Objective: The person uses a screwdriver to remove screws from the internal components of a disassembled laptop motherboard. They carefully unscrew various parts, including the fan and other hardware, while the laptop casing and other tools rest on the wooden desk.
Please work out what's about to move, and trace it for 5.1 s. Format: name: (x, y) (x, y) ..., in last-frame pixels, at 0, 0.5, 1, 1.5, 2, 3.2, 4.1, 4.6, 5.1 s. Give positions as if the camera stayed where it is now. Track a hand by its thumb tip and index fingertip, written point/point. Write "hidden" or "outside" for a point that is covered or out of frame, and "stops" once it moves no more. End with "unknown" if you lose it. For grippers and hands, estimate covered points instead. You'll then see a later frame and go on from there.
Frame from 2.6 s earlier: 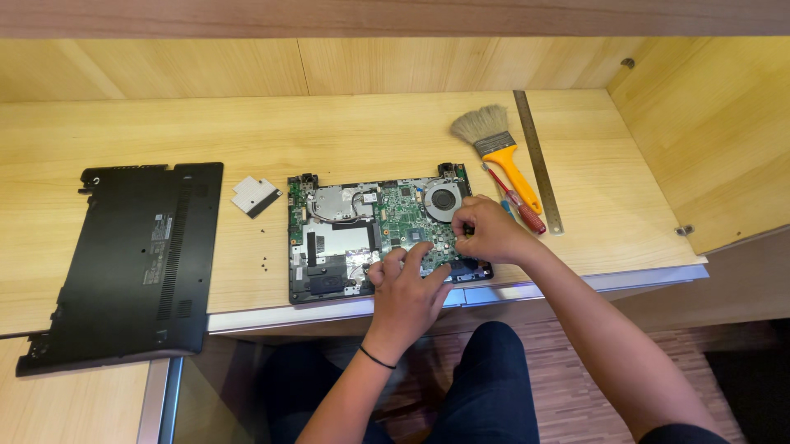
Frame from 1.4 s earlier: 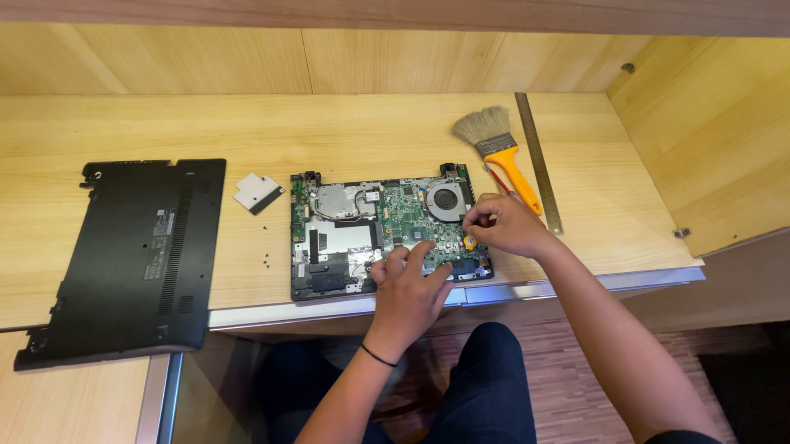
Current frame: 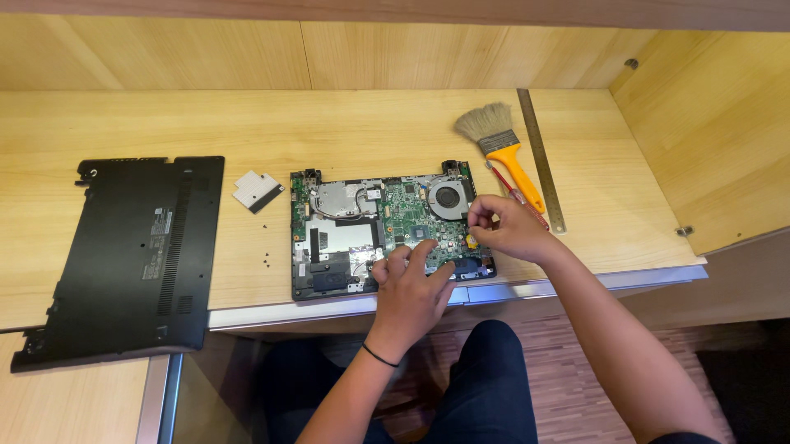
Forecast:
left hand: (449, 282)/(447, 268) (449, 278)/(450, 266) (447, 276)/(449, 264) (447, 278)/(448, 264) (447, 279)/(448, 268) (448, 281)/(445, 270) (445, 272)/(448, 258) (454, 241)/(457, 239) (453, 241)/(457, 239)
right hand: (473, 232)/(469, 227) (470, 242)/(464, 237) (465, 240)/(465, 236) (465, 240)/(466, 237) (463, 240)/(466, 237) (463, 238)/(462, 234) (490, 236)/(484, 228) (501, 229)/(489, 224) (505, 229)/(493, 224)

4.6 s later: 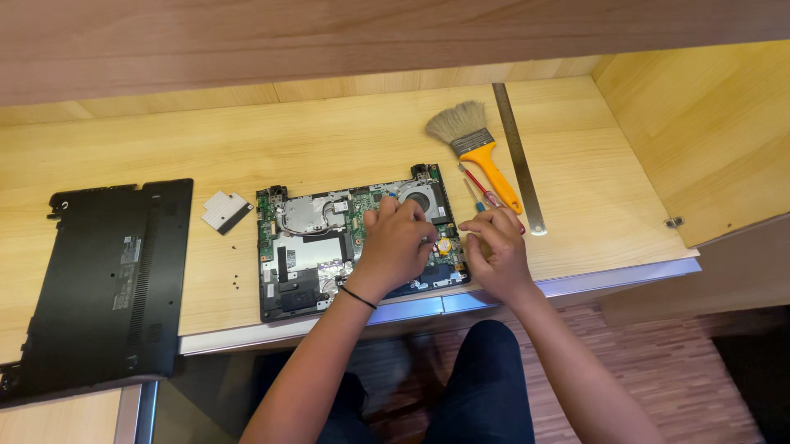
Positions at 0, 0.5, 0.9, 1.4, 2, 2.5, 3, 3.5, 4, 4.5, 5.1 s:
left hand: (427, 249)/(430, 246) (426, 249)/(429, 246) (435, 233)/(438, 229) (416, 275)/(420, 273) (429, 292)/(424, 293) (426, 293)/(422, 290) (423, 292)/(418, 294) (424, 289)/(414, 300) (423, 290)/(415, 301) (423, 294)/(419, 297) (417, 294)/(417, 298)
right hand: (473, 233)/(459, 229) (478, 233)/(464, 229) (478, 238)/(464, 239) (500, 249)/(493, 261) (436, 248)/(436, 248) (438, 248)/(435, 245) (437, 249)/(436, 249) (438, 247)/(435, 246) (438, 249)/(435, 248) (435, 251)/(436, 246) (504, 219)/(495, 216)

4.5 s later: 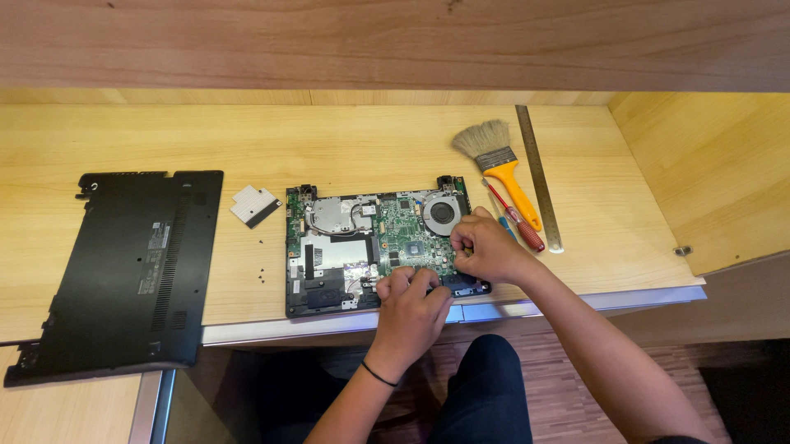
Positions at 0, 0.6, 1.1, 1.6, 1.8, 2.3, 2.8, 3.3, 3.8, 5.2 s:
small blue screwdriver with red cap: (502, 222) (502, 222) (502, 222) (501, 227) (514, 222) (577, 253) (547, 250) (540, 242) (533, 197) (506, 202)
left hand: (447, 299)/(444, 302) (444, 299)/(443, 302) (271, 302)/(276, 295) (297, 310)/(290, 291) (287, 325)/(289, 297) (286, 346)/(298, 333) (377, 314)/(388, 310) (369, 307)/(383, 307) (360, 310)/(375, 309) (457, 310)/(475, 297)
right hand: (458, 258)/(460, 253) (528, 232)/(519, 229) (526, 240)/(517, 231) (514, 250)/(526, 247) (532, 245)/(540, 243) (613, 250)/(610, 256) (564, 236)/(588, 222) (547, 233)/(584, 214) (553, 185)/(564, 185) (525, 218)/(529, 197)

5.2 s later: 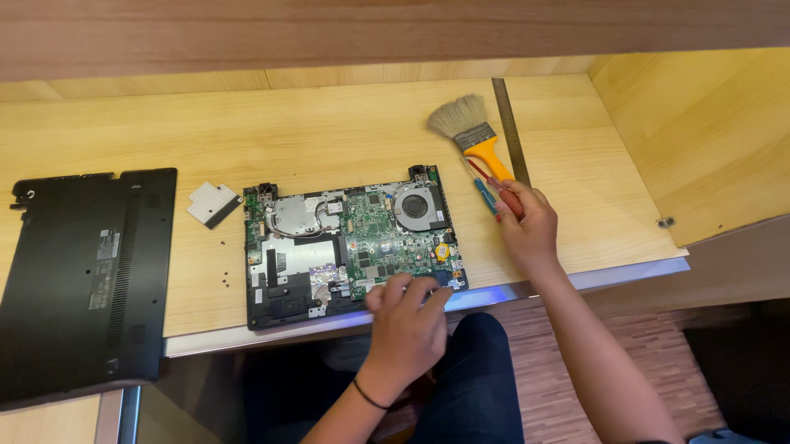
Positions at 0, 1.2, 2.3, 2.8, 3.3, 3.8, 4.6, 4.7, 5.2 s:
small blue screwdriver with red cap: (481, 189) (487, 223) hidden (366, 157) (360, 163) stops
red-handled screwdriver: (497, 187) (567, 178) (493, 196) (500, 194) (497, 199) (450, 289) (442, 361) (443, 365) (448, 396)
left hand: (430, 310)/(447, 296) (497, 254)/(512, 252) (459, 271)/(471, 226) (359, 178)/(375, 160) (421, 195)/(439, 188) (456, 276)/(471, 281) (452, 333)/(466, 301) (454, 337)/(469, 305) (460, 367)/(480, 333)
right hand: (501, 204)/(505, 182) (610, 164)/(589, 165) (480, 207)/(477, 216) (505, 204)/(506, 204) (493, 213)/(498, 214) (502, 293)/(493, 290) (468, 293)/(458, 300) (476, 298)/(465, 304) (470, 331)/(465, 331)

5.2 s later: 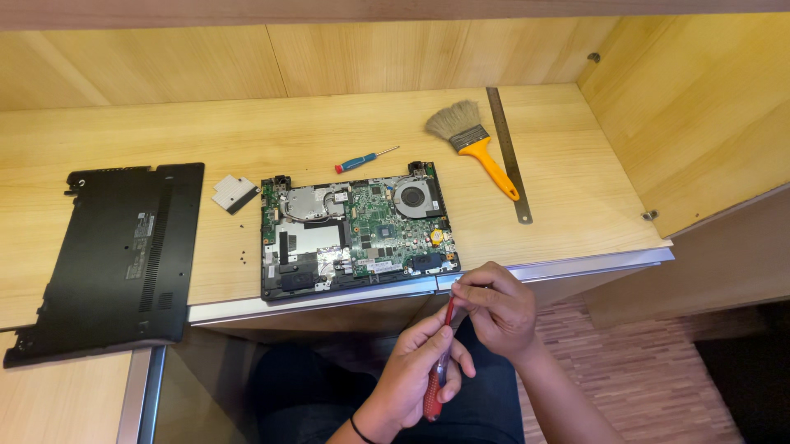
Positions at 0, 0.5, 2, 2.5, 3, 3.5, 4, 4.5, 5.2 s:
red-handled screwdriver: (441, 356) (430, 365) (500, 227) (457, 187) (452, 188) (443, 191) (451, 188) (455, 190) (432, 191)
left hand: (450, 327)/(470, 302) (426, 347)/(433, 317) (415, 273)/(417, 256) (415, 274)/(430, 266) (418, 273)/(429, 267) (416, 273)/(428, 268) (416, 275)/(427, 269) (413, 277)/(427, 269) (398, 233)/(412, 224)
right hand: (458, 292)/(453, 290) (438, 399)/(430, 368) (513, 218)/(548, 201) (457, 182)/(471, 157) (450, 185)/(461, 164) (427, 193)/(441, 189) (451, 183)/(460, 184) (461, 188)/(465, 186) (427, 167)/(446, 177)

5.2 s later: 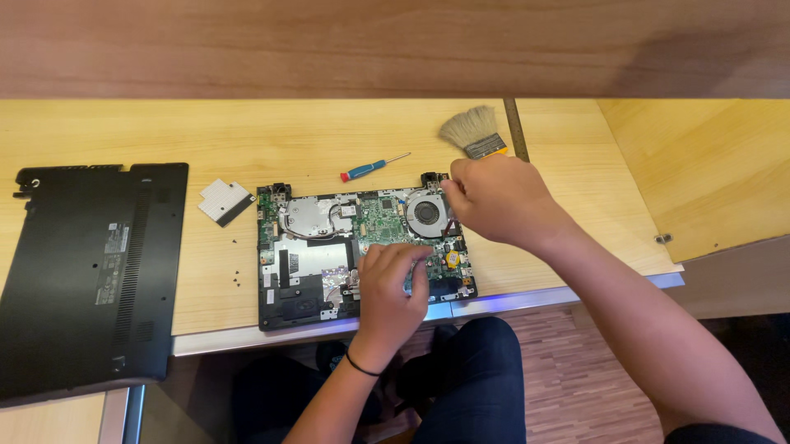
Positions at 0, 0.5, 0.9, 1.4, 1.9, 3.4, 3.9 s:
red-handled screwdriver: (453, 212) (453, 201) (454, 202) (455, 202) (457, 203) (463, 199) (479, 208)
left hand: (417, 260)/(433, 251) (460, 219)/(472, 209) (459, 223)/(467, 221) (472, 215)/(470, 197) (467, 217)/(462, 205) (462, 219)/(460, 210) (490, 234)/(474, 206)
right hand: (450, 187)/(468, 196) (451, 176)/(480, 186) (454, 213)/(459, 213) (475, 210)/(453, 208) (457, 195)/(462, 198) (450, 194)/(465, 192) (471, 208)/(478, 204)

